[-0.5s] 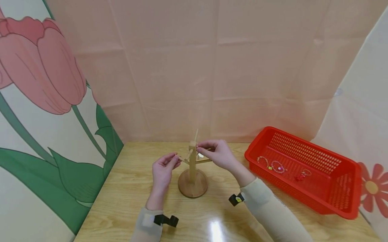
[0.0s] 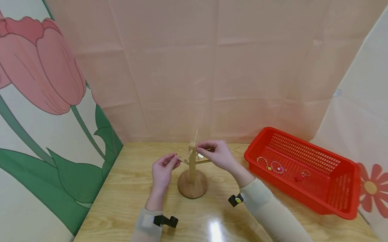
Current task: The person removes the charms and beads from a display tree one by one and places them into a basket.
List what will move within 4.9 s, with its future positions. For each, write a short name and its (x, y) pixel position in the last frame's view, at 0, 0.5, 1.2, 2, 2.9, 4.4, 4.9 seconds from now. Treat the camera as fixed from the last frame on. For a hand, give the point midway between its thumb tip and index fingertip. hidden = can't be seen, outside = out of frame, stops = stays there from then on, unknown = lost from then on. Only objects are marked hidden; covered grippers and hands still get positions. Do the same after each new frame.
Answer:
pale beaded bracelet: (199, 152) (199, 152) (198, 152) (198, 150) (198, 147) (198, 140) (197, 137)
right hand: (203, 150) (203, 150) (203, 148) (204, 146) (205, 142) (207, 136) (207, 133)

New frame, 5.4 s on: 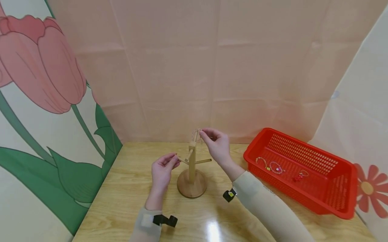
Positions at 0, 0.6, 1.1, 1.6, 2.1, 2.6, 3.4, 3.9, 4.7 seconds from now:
pale beaded bracelet: (198, 136) (198, 134) (199, 134) (212, 133) (228, 135) (256, 142) (290, 165) (300, 181) (305, 186)
right hand: (207, 132) (207, 130) (208, 130) (221, 130) (238, 131) (267, 138) (301, 161) (309, 177) (313, 185)

